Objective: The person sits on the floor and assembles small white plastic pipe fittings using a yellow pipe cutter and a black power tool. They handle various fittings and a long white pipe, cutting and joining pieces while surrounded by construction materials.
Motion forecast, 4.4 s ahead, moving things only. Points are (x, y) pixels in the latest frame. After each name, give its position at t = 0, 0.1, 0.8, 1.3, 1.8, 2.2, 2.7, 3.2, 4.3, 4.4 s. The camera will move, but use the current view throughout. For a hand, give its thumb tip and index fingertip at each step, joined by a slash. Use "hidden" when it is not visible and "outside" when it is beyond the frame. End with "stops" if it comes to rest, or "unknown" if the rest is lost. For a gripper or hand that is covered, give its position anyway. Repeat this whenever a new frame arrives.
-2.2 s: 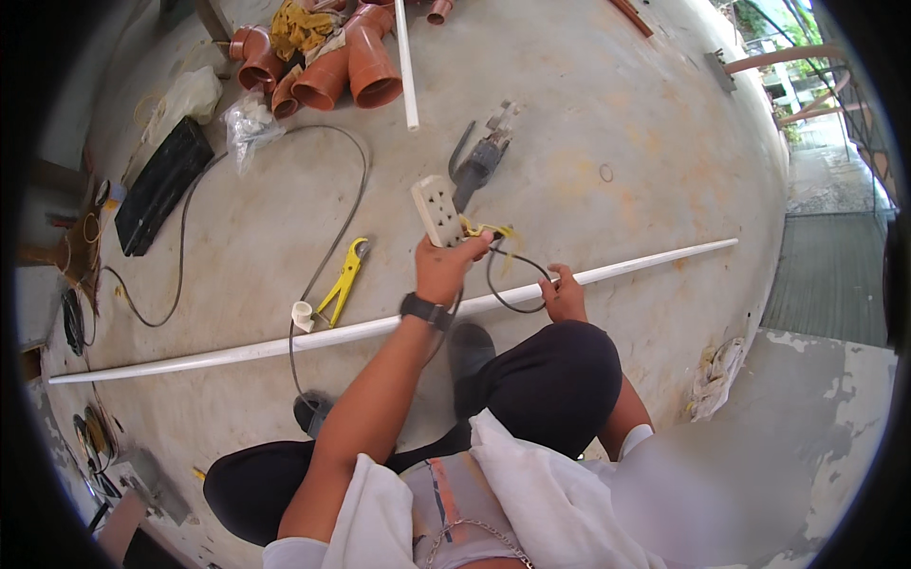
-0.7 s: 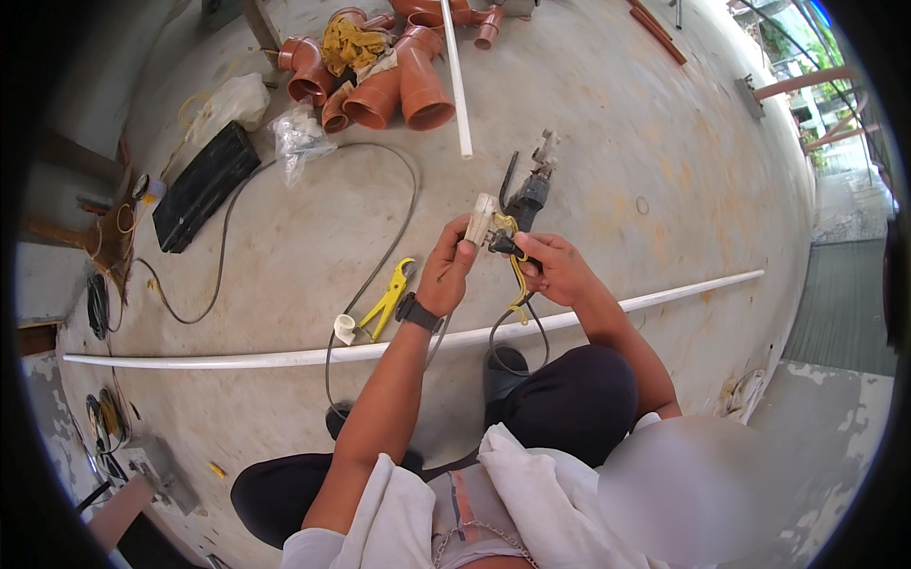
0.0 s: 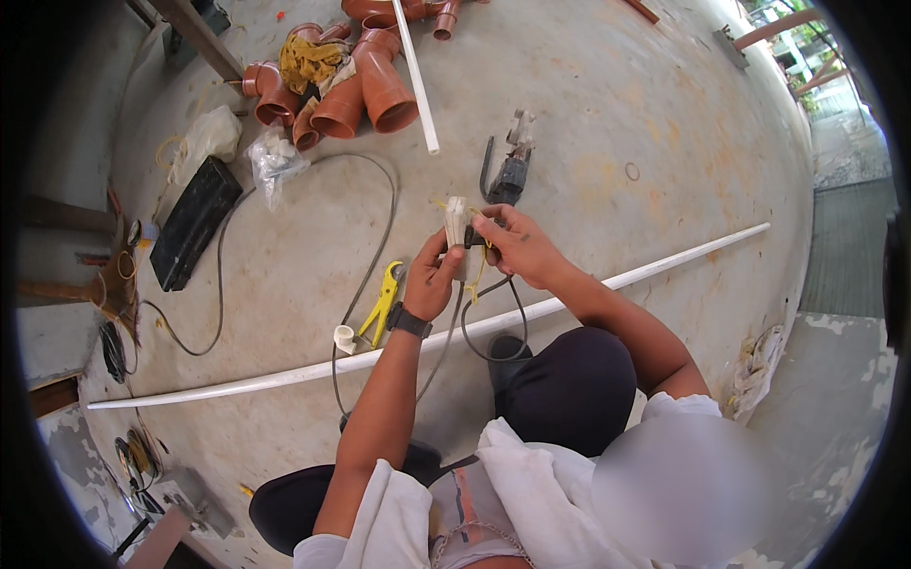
beige power strip: (455, 223) (455, 219) (449, 209) (454, 209) (504, 219) (517, 224) (502, 237) stops
black plug with cord and yellow tie: (475, 236) (475, 232) (468, 222) (470, 223) (512, 252) hidden hidden hidden hidden hidden
left hand: (458, 247)/(457, 223) (456, 243)/(454, 219) (450, 235)/(452, 221) (458, 238)/(456, 216) (512, 252)/(480, 210) (518, 255)/(493, 217) (505, 265)/(488, 205) (510, 254)/(498, 208) (498, 256)/(491, 228) (499, 255)/(492, 227)
right hand: (480, 215)/(477, 230) (480, 213)/(477, 223) (476, 233)/(479, 225) (470, 232)/(474, 226) (515, 236)/(505, 234) (549, 215)/(528, 196) (504, 215)/(507, 205) (509, 230)/(507, 222) (511, 245)/(507, 241) (511, 245)/(507, 242)

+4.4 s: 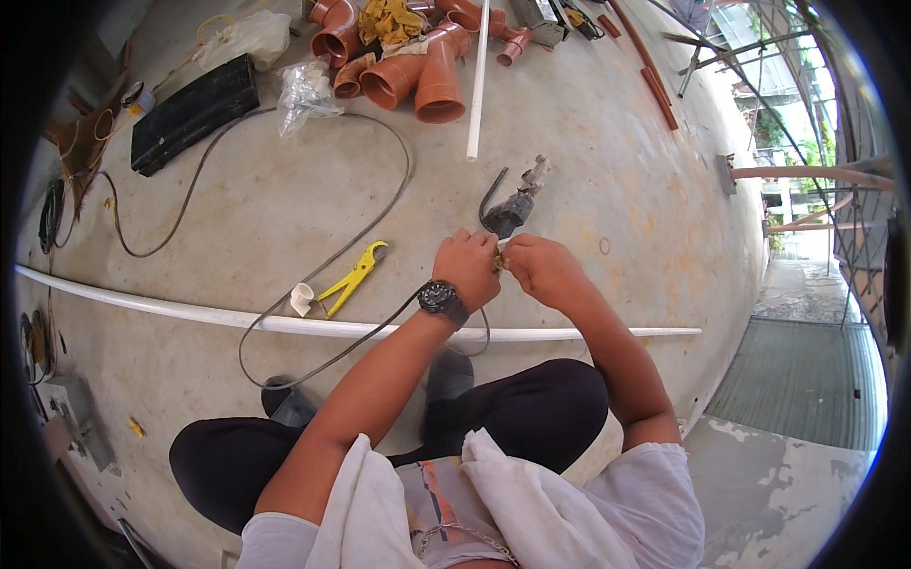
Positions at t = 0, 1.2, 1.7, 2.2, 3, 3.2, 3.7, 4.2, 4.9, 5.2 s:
beige power strip: (503, 250) (517, 242) (517, 259) (519, 239) (517, 227) (517, 231) (517, 242) (517, 269) (480, 232) (447, 220)
left hand: (492, 267)/(496, 240) (514, 262)/(505, 241) (517, 275)/(511, 256) (516, 259)/(508, 235) (503, 244)/(501, 234) (500, 244)/(497, 235) (512, 262)/(499, 234) (518, 290)/(507, 265) (496, 257)/(482, 228) (445, 228)/(432, 211)
right hand: (514, 261)/(510, 258) (530, 247)/(523, 234) (537, 270)/(536, 266) (520, 250)/(525, 248) (511, 233)/(520, 245) (506, 230)/(512, 237) (531, 228)/(538, 215) (520, 271)/(528, 268) (481, 239)/(489, 241) (455, 181)/(482, 191)

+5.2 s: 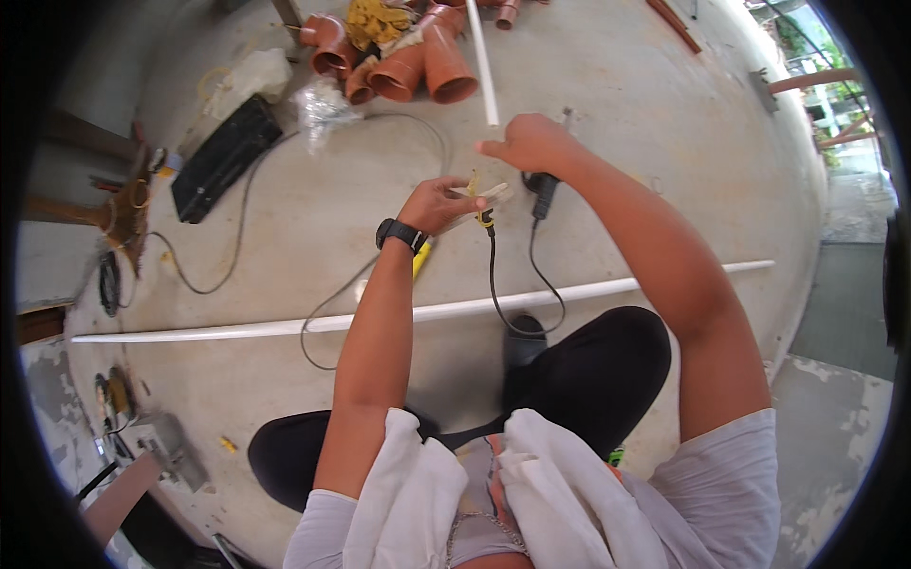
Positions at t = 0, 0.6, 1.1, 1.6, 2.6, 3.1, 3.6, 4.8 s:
beige power strip: (487, 196) (324, 146) (334, 145) stops
black pipe welding tool: (542, 185) (542, 185) (542, 185) (551, 143) (532, 174) (518, 182) stops
black plug with cord and yellow tie: (485, 219) (325, 172) (348, 149) stops
small white elbow fitting: (367, 294) (367, 294) (367, 294) (370, 284) (377, 265) (391, 244) hidden (383, 259)
left hand: (484, 204)/(472, 191) (305, 178)/(306, 155) (329, 275)/(318, 269) (375, 296)/(355, 280) (385, 253)/(368, 268) (406, 235)/(389, 247) (383, 238)/(358, 242) (240, 126)/(239, 140)
right hand: (482, 157)/(513, 160) (524, 234)/(540, 254) (539, 221)/(538, 204) (511, 188)/(518, 167) (521, 121)/(529, 140) (535, 123)/(539, 130) (515, 227)/(516, 223) (493, 262)/(494, 253)

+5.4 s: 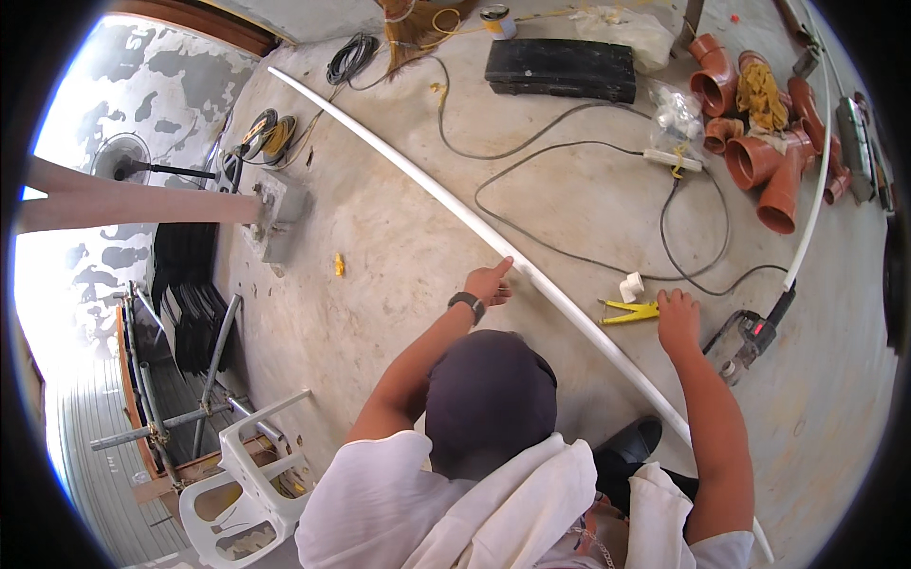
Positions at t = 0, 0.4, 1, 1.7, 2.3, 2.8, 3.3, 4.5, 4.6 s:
yellow pipe cutter: (641, 310) (634, 319) (747, 351) (850, 415) (852, 429) (814, 393) (789, 378) (644, 484) (636, 476)
long white pipe: (548, 289) (548, 305) (553, 319) (569, 342) (585, 350) (699, 403) (699, 403) (666, 409) (666, 410)
left hand: (510, 257)/(505, 277) (521, 253)/(512, 269) (503, 249)/(501, 256) (484, 245)/(489, 248) (502, 237)/(494, 254) (708, 303)/(711, 279) (766, 390)/(755, 392) (669, 425)/(677, 411) (663, 421)/(671, 407)
right hand: (666, 312)/(666, 301) (653, 340)/(655, 334) (749, 394)/(758, 388) (846, 415)/(846, 406) (854, 433)/(859, 422) (843, 373)/(837, 361) (793, 390)/(776, 374) (630, 487)/(635, 476) (622, 482)/(626, 475)

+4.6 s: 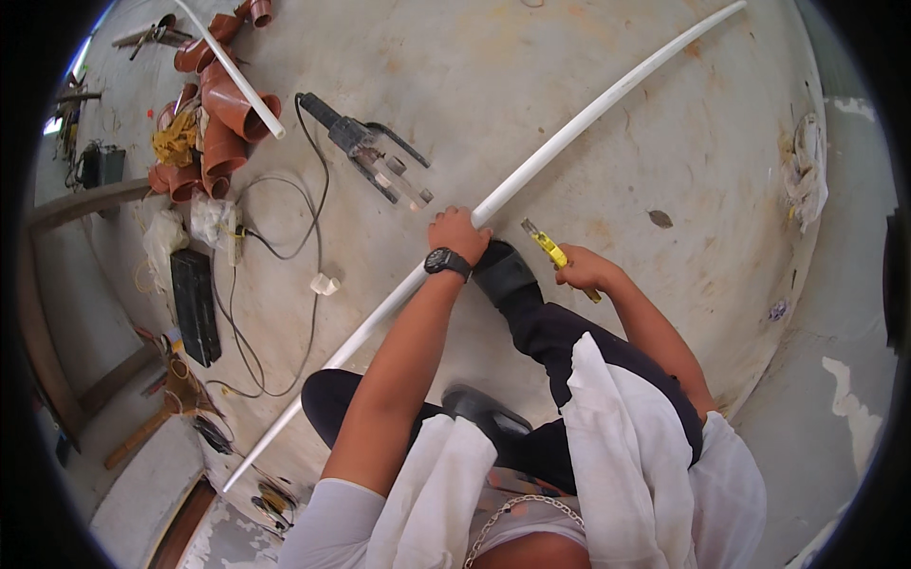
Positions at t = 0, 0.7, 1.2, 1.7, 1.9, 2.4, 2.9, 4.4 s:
yellow pipe cutter: (555, 255) (525, 246) (524, 244) (523, 243) (523, 243) (525, 244) (525, 239) (292, 23)
long white pipe: (481, 213) (481, 221) (490, 224) (492, 225) (493, 224) (495, 227) (496, 222) (319, 359)
left hand: (482, 228)/(466, 218) (490, 230)/(471, 220) (498, 230)/(485, 218) (498, 230)/(487, 219) (498, 229)/(488, 219) (500, 231)/(491, 222) (499, 229)/(488, 222) (278, 357)/(283, 338)
right hand: (558, 276)/(556, 264) (526, 267)/(529, 253) (525, 265)/(527, 249) (527, 263)/(529, 249) (526, 264)/(528, 248) (526, 264)/(531, 255) (523, 262)/(527, 252) (298, 37)/(343, 16)

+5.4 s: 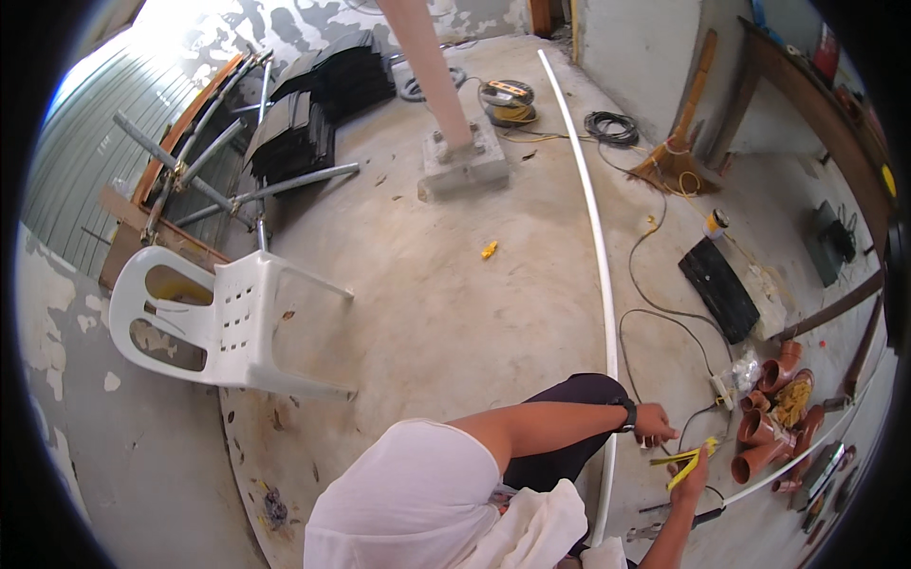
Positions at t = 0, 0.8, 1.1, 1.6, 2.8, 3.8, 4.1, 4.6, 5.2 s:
yellow pipe cutter: (689, 461) (724, 473) (730, 478) (638, 450) (709, 394) hidden hidden hidden hidden
left hand: (679, 433)/(660, 442) (689, 452)/(690, 463) (693, 464)/(694, 479) (662, 440)/(655, 428) (442, 322)/(434, 296) (444, 156)/(435, 169) (467, 37)/(470, 46) (505, 35)/(504, 42) (478, 19)/(481, 24)
right hand: (706, 447)/(689, 451) (707, 468)/(726, 461) (724, 469)/(730, 468) (634, 454)/(634, 458) (723, 476)/(725, 471) (564, 14)/(570, 21) outside/(536, 5) outside outside

